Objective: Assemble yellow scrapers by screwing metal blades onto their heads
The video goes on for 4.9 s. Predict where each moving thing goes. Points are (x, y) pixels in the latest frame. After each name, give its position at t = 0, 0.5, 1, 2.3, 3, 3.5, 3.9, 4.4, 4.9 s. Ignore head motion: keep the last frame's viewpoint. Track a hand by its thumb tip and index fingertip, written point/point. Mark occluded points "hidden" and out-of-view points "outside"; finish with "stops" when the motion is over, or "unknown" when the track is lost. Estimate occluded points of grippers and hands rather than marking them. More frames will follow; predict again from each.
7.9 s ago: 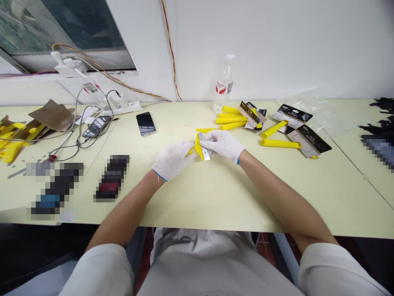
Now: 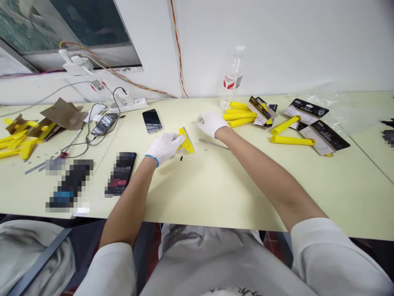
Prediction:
yellow scraper body: (183, 141) (182, 142) (181, 140) (190, 135) (193, 138) (193, 137) (192, 138) (193, 136) (193, 135)
metal scraper blade: (190, 139) (187, 140) (187, 138) (198, 130) (202, 131) stops
yellow clamp strip: (187, 140) (186, 141) (185, 139) (196, 133) (200, 134) (199, 134) (197, 135) (200, 133) (200, 132)
left hand: (184, 139)/(179, 148) (182, 138)/(177, 148) (181, 136)/(176, 147) (186, 140)/(191, 135) (191, 142)/(198, 136) (188, 141)/(193, 131) (185, 143)/(191, 127) (193, 141)/(199, 139) (193, 142)/(200, 138)

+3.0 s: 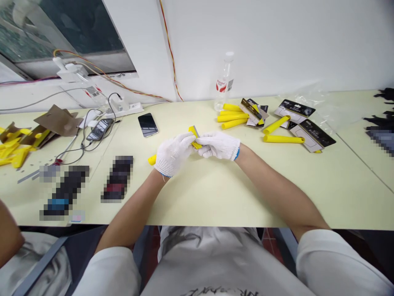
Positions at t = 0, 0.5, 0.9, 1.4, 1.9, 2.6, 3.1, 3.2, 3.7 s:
yellow scraper body: (188, 141) (188, 139) (187, 141) (188, 139) (188, 138) (189, 137) (189, 138) (181, 139) (177, 141)
metal scraper blade: (196, 133) (196, 133) (195, 134) (197, 132) (197, 132) (197, 132) (195, 130) (193, 129) (184, 124)
yellow clamp strip: (195, 136) (194, 136) (192, 137) (195, 135) (194, 134) (195, 134) (194, 134) (188, 131) (183, 128)
left hand: (186, 145)/(194, 139) (184, 144)/(188, 134) (181, 146)/(186, 129) (188, 144)/(194, 141) (188, 144)/(195, 140) (189, 144)/(194, 142) (186, 141)/(191, 138) (182, 138)/(184, 134) (180, 130)/(172, 134)
right hand: (191, 140)/(194, 143) (191, 142)/(195, 143) (190, 143)/(194, 146) (189, 140)/(197, 142) (189, 141)/(197, 142) (188, 137)/(195, 139) (187, 131)/(193, 140) (190, 140)/(200, 144) (202, 151)/(202, 153)

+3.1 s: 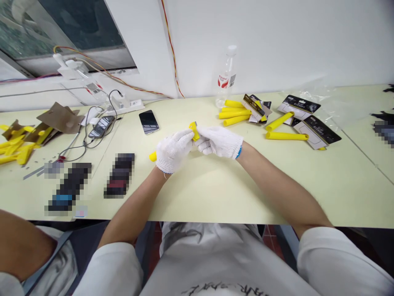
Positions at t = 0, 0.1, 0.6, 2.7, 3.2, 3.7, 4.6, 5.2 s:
yellow scraper body: (190, 135) (182, 136) (178, 138) (187, 138) (190, 138) (189, 142) (174, 135) (177, 134)
metal scraper blade: (196, 127) (194, 125) (185, 121) (194, 129) (199, 129) (195, 128) (178, 122) (183, 123)
yellow clamp strip: (195, 131) (189, 128) (184, 125) (193, 132) (195, 132) (193, 133) (177, 126) (181, 127)
red-handled screwdriver: (245, 153) (245, 153) (245, 153) (245, 153) hidden hidden (214, 149) (214, 149)
left hand: (187, 138)/(192, 135) (183, 135)/(185, 130) (181, 127)/(173, 131) (197, 137)/(191, 135) (199, 138)/(197, 135) (199, 137)/(194, 139) (175, 130)/(175, 128) (179, 131)/(178, 130)
right hand: (188, 127)/(194, 136) (191, 137)/(201, 141) (203, 148)/(203, 150) unknown

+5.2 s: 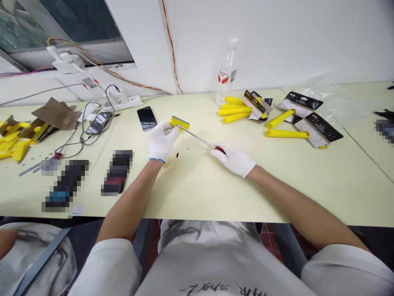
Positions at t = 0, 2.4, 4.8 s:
right hand: (211, 151)/(214, 154) (210, 149)/(220, 157) (208, 156)/(222, 158)

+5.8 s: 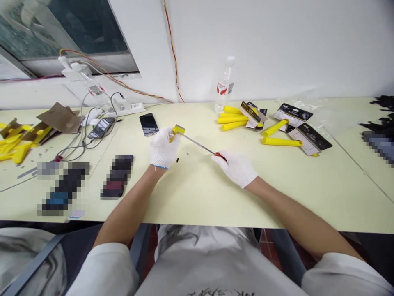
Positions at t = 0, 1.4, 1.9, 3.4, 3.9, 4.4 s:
yellow scraper body: hidden (169, 137) (170, 140) (176, 144) stops
metal scraper blade: hidden (170, 119) (174, 125) (182, 131) stops
yellow clamp strip: hidden (170, 123) (173, 129) (181, 135) stops
red-handled screwdriver: (214, 153) (220, 145) (226, 146) stops
small screw: (188, 154) (188, 154) (188, 154) hidden hidden (190, 138)
right hand: (211, 154)/(218, 163) (225, 147)/(227, 152) (197, 152)/(200, 150) unknown

